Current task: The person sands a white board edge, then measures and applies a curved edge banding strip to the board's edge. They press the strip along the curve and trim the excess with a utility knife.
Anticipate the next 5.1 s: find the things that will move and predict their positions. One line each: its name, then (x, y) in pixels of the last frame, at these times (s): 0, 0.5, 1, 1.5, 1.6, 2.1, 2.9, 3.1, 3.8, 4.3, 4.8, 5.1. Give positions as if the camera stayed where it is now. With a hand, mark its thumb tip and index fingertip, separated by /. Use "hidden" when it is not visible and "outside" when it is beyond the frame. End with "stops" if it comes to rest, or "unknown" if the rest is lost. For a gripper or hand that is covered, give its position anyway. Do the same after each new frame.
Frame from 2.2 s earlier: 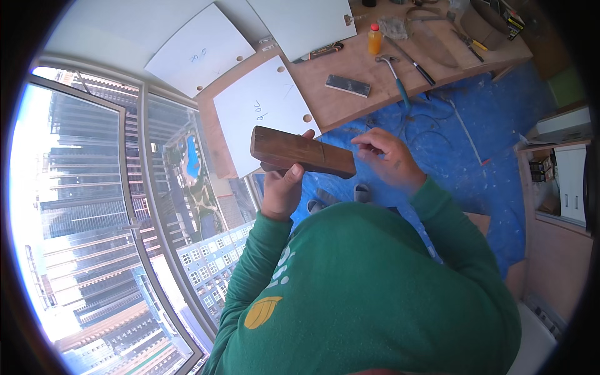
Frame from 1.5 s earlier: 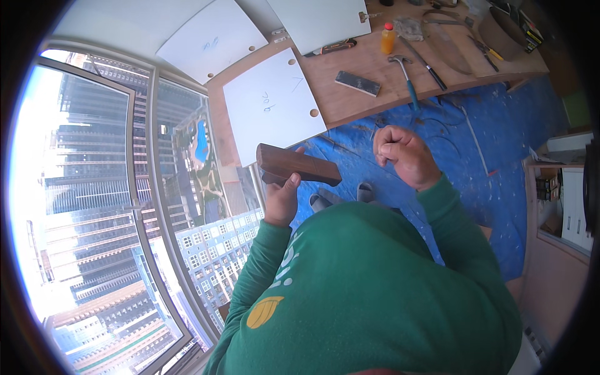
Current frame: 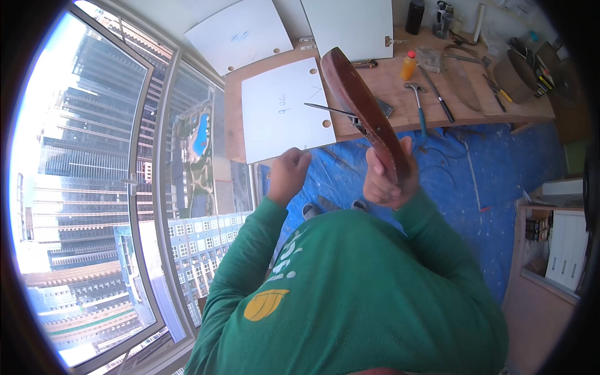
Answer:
reddish-brown wooden hand plane: (367, 112) (352, 117) (365, 106) (352, 115) (344, 120) (378, 151) (366, 133) (356, 125) (346, 115) (345, 116) (338, 131) (336, 131)
white board with two hinge holes and blue writing: (285, 108) (285, 108) (285, 108) (285, 108) (285, 108) (285, 108) (299, 111) (291, 111) (288, 109) (290, 110) (281, 119) (280, 119)
left hand: (313, 154)/(307, 166) (349, 140)/(347, 131) (323, 151)/(323, 153) (353, 149)/(360, 134) (351, 148)/(357, 134) (318, 165)/(323, 165) (259, 156)/(263, 163) (257, 155)/(261, 160) (252, 138)/(258, 148) (253, 117)/(258, 130) (244, 127)/(248, 140) (246, 131)/(244, 144)
right hand: (407, 133)/(379, 170) (401, 134)/(367, 168) (415, 130)/(379, 160) (389, 151)/(363, 154) (373, 155)/(357, 147) (370, 181)/(363, 174) (349, 144)/(354, 145) (341, 138)/(347, 138) (334, 131)/(340, 129) (333, 133)/(340, 131) (324, 146)/(332, 146) (321, 146)/(330, 144)

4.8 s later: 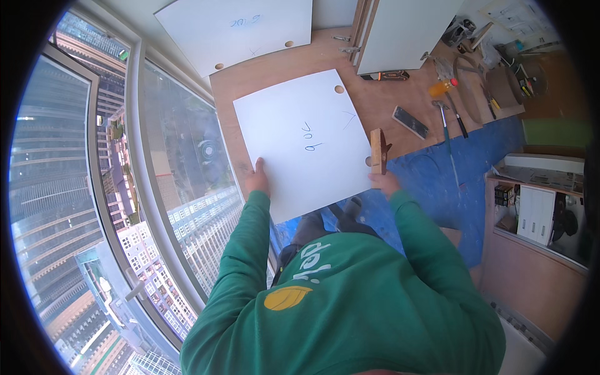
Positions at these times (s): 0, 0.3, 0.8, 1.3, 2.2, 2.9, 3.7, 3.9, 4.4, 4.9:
reddish-brown wooden hand plane: (378, 156) (375, 156) (375, 158) (342, 87) (337, 65) (345, 82) (362, 142) (354, 118) (337, 75) (343, 88)
left hand: (259, 157)/(260, 170) (260, 162)/(253, 176) (278, 144)/(266, 142) (298, 132)/(283, 119) stops
right hand: (368, 175)/(369, 170) (363, 174)/(365, 168) (367, 170)/(373, 174) (337, 98)/(353, 97) (329, 68)/(344, 61) (336, 84)/(351, 78) (351, 143)/(365, 135) (342, 117)/(358, 110) (324, 57)/(339, 54) (330, 70)/(345, 64)

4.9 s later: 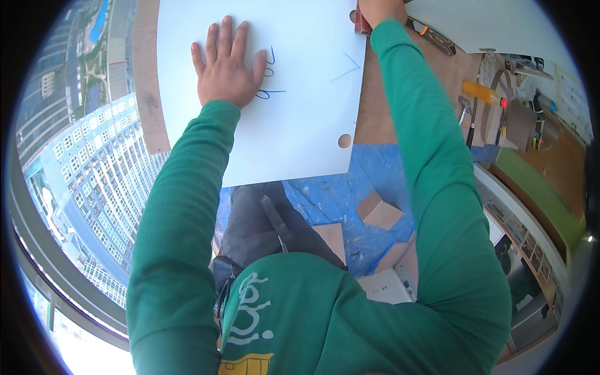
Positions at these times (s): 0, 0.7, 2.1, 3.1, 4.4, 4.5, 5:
reddish-brown wooden hand plane: (363, 17) (364, 55) (360, 118) outside (364, 11) (365, 10) (365, 28)
right hand: outside (356, 41)/(385, 37) (349, 114)/(368, 107) outside outside outside outside

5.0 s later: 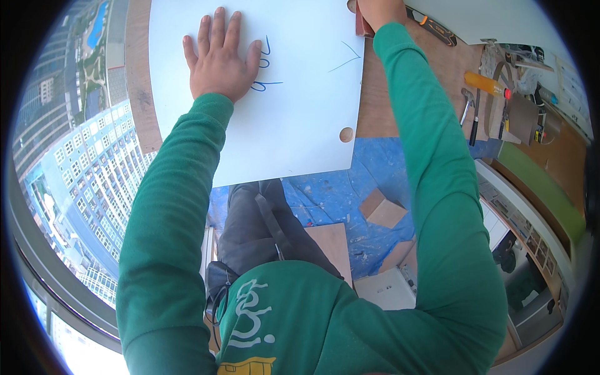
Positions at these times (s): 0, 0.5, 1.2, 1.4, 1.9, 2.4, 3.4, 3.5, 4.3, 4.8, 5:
reddish-brown wooden hand plane: (363, 19) (365, 41) outside outside (360, 0) (362, 8) (363, 70) (362, 72) (354, 132) (352, 199) (362, 177)
right hand: outside (352, 31)/(375, 31) outside outside outside outside (348, 63)/(373, 67) (348, 64)/(372, 68) (340, 127)/(362, 125) (342, 195)/(357, 187) (350, 176)/(367, 169)

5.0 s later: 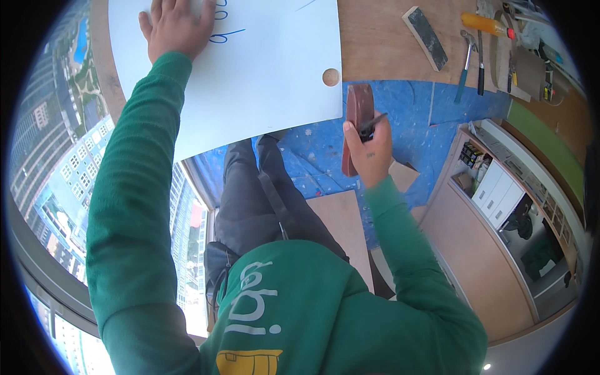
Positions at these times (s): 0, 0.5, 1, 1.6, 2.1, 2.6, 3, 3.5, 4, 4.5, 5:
reddish-brown wooden hand plane: (359, 128) (336, 34) (332, 30) (342, 79) (352, 164) (351, 181) (351, 190) (349, 188) (346, 185) (347, 181) (364, 163)
right hand: (344, 126)/(364, 118) (323, 7)/(353, 0) outside (326, 75)/(351, 70) (341, 163)/(356, 151) (346, 178)/(355, 169) (346, 187)/(353, 179) (344, 187)/(352, 178) (341, 184)/(349, 175) (342, 179)/(350, 170) (363, 159)/(371, 151)

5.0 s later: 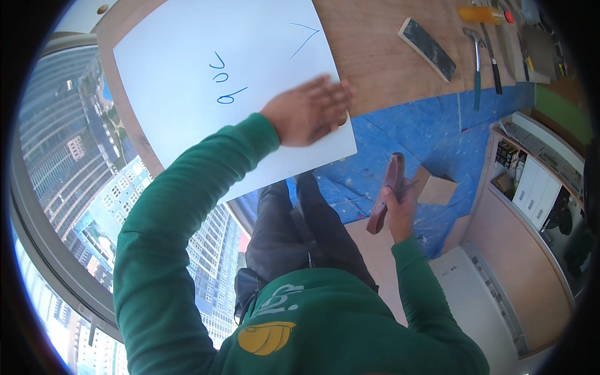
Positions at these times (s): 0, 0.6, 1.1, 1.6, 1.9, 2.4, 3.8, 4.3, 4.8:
reddish-brown wooden hand plane: (388, 192) (330, 15) (335, 15) (347, 52) (373, 130) (393, 215) (504, 298) (501, 308) (481, 272)
small clump of shavings: hidden hidden hidden hidden hidden hidden hidden (489, 312) (477, 272)
left hand: (334, 126)/(355, 98) (262, 50)/(245, 22) (261, 51)/(239, 23) (261, 50)/(239, 24) (266, 49)/(248, 20) (340, 52)/(337, 20) (475, 333)/(481, 292) (473, 340)/(476, 308) (459, 306)/(458, 269)
right hand: (386, 188)/(395, 178) (310, 8)/outside outside (328, 46)/(354, 39) (361, 127)/(377, 118) (389, 210)/(397, 199) (494, 313)/(504, 286) (475, 315)/(489, 316) (479, 273)/(475, 270)

